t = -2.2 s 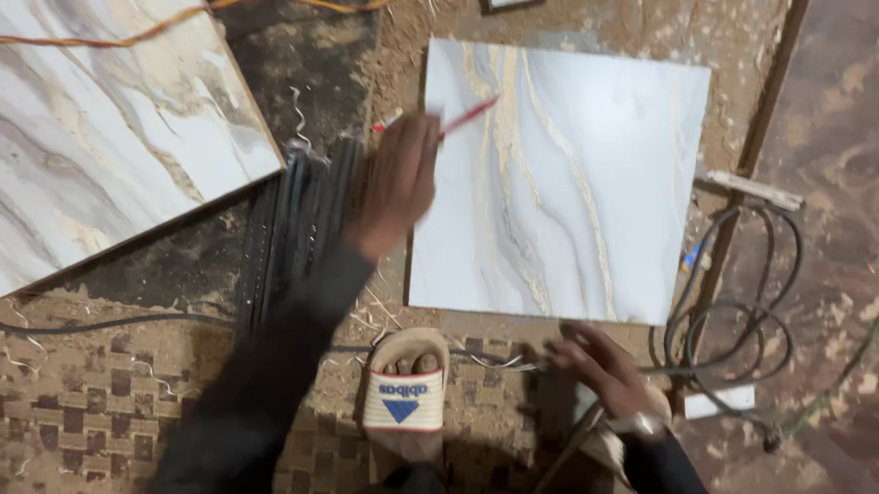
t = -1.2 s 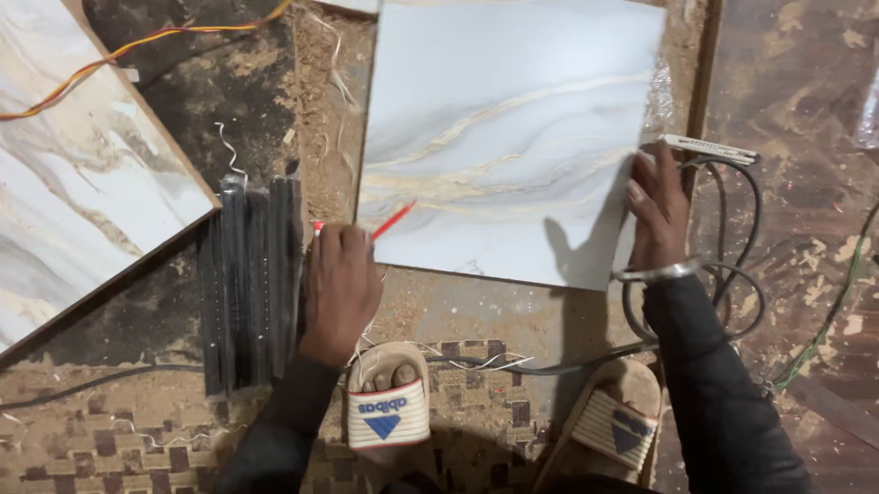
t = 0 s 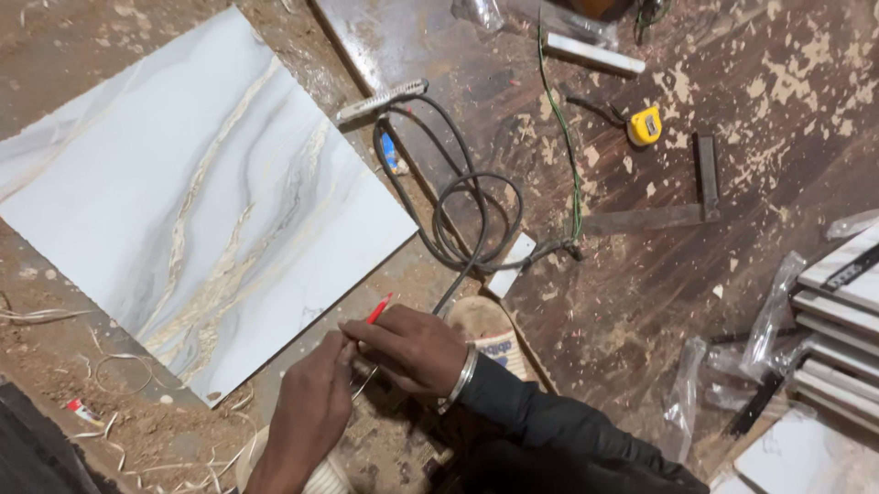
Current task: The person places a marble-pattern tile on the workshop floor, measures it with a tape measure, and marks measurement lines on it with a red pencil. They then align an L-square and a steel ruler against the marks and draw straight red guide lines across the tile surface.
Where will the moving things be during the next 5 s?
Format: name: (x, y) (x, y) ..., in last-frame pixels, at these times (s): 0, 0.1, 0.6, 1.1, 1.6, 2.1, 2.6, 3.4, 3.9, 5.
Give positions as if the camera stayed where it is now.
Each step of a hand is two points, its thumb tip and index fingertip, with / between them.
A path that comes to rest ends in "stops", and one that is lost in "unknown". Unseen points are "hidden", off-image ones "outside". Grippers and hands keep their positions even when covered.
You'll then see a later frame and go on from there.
red pencil: (371, 320) (371, 338) (635, 142) (609, 118) (403, 289) (415, 296) (441, 181) (426, 235) (432, 231) (373, 291)
yellow tape measure: (644, 126) (644, 126) (632, 119) (592, 109) (339, 317) (328, 349) (202, 374) (162, 415) (157, 414) (137, 429)
left hand: (343, 350)/(348, 340) (336, 361)/(343, 340) (238, 392)/(236, 364) (299, 352)/(298, 338) (376, 341)/(333, 273) (352, 340)/(348, 308) (262, 356)/(235, 328) (230, 386)/(201, 368) (211, 384)/(195, 366) (183, 403)/(171, 385)
right hand: (374, 354)/(355, 320) (396, 338)/(376, 311) (617, 115)/(646, 92) (575, 102)/(603, 83) (376, 325)/(366, 282) (383, 324)/(365, 304) (407, 190)/(407, 187) (388, 228)/(403, 225) (392, 221)/(408, 218) (331, 301)/(331, 297)

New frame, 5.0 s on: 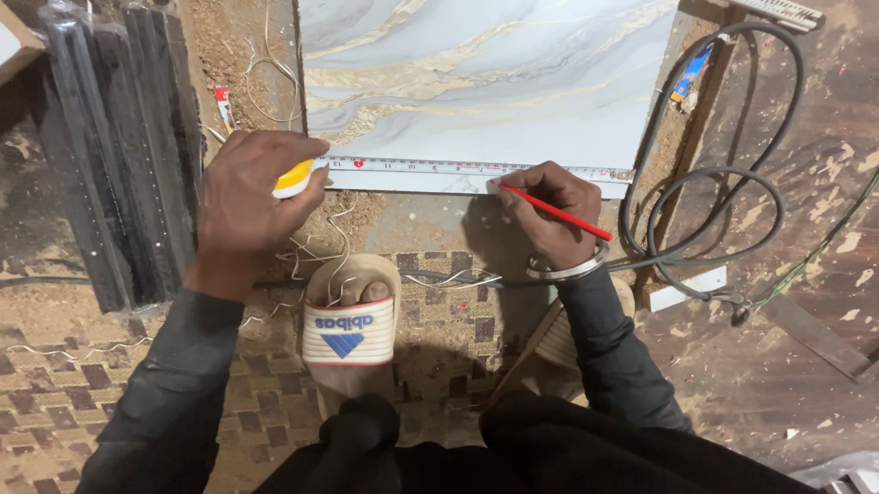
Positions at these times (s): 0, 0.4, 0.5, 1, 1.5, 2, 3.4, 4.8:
left hand: (320, 175)/(320, 148) (318, 168)/(316, 150) (318, 166)/(311, 154) (318, 174)/(298, 159) (315, 176)/(297, 162) stops

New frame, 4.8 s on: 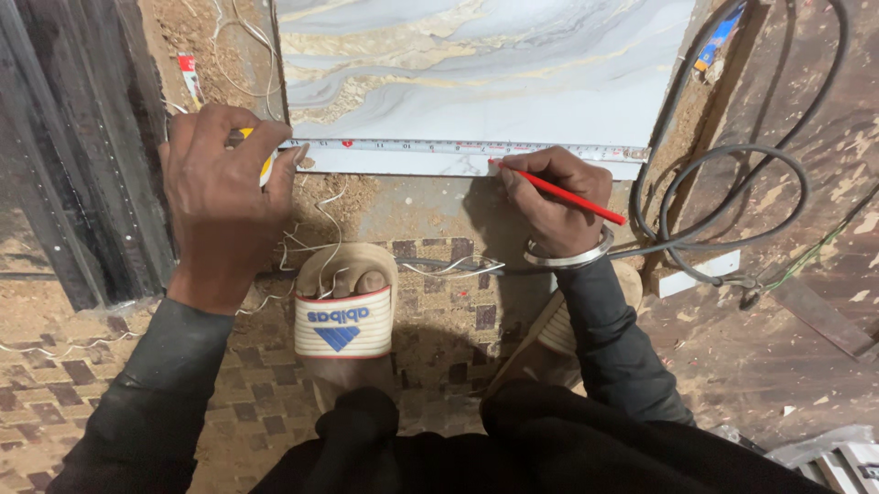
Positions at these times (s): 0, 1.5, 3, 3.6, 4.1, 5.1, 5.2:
red pencil: (558, 191) (558, 192) (543, 195) stops
right hand: (510, 167)/(512, 163) (531, 164)/(517, 163) (498, 170)/(500, 160) stops

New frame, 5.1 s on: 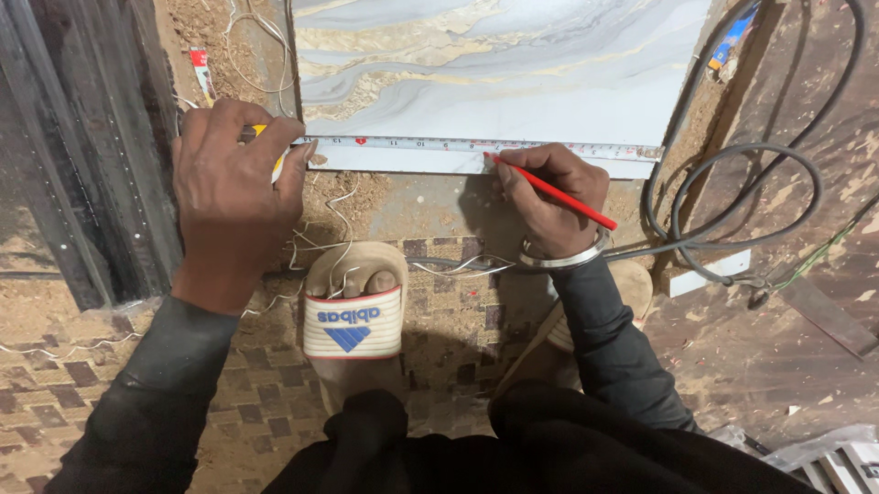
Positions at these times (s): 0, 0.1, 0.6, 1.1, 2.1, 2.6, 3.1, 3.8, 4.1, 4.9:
red pencil: (551, 191) (551, 191) (551, 191) (549, 192) (670, 174) (584, 162) (549, 151) (539, 157) stops
yellow tape measure: (271, 152) (270, 151) (270, 151) (271, 151) (272, 159) (237, 144) (230, 133) (256, 142) (271, 138) (287, 141)
left hand: (301, 154)/(295, 141) (300, 154)/(295, 141) (299, 153)/(294, 141) (299, 154)/(294, 142) (298, 152)/(294, 134) (259, 145)/(254, 132) (268, 149)/(261, 134) (296, 153)/(290, 141) (306, 149)/(302, 142) (309, 167)/(301, 154)
right hand: (507, 164)/(508, 158) (507, 164)/(509, 159) (506, 164)/(509, 159) (507, 164)/(508, 158) (642, 149)/(648, 134) (528, 142)/(527, 133) (499, 122)/(502, 105) (491, 126)/(488, 104) (492, 133)/(493, 111) (497, 136)/(496, 118)

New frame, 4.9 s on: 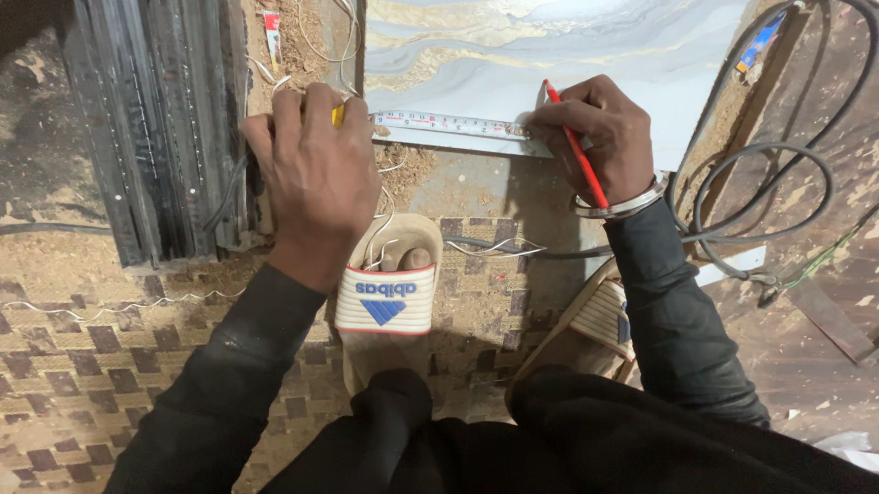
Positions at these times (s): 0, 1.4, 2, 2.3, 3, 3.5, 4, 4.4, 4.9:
yellow tape measure: (336, 117) (326, 104) (325, 103) (328, 103) (321, 107) (331, 130) (330, 128) (322, 100) (325, 105)
left hand: (357, 142)/(350, 129) (352, 119)/(357, 102) (351, 118)/(362, 102) (352, 117)/(362, 102) (348, 128)/(359, 108) (346, 121)/(353, 109) (344, 118)/(355, 103) stops

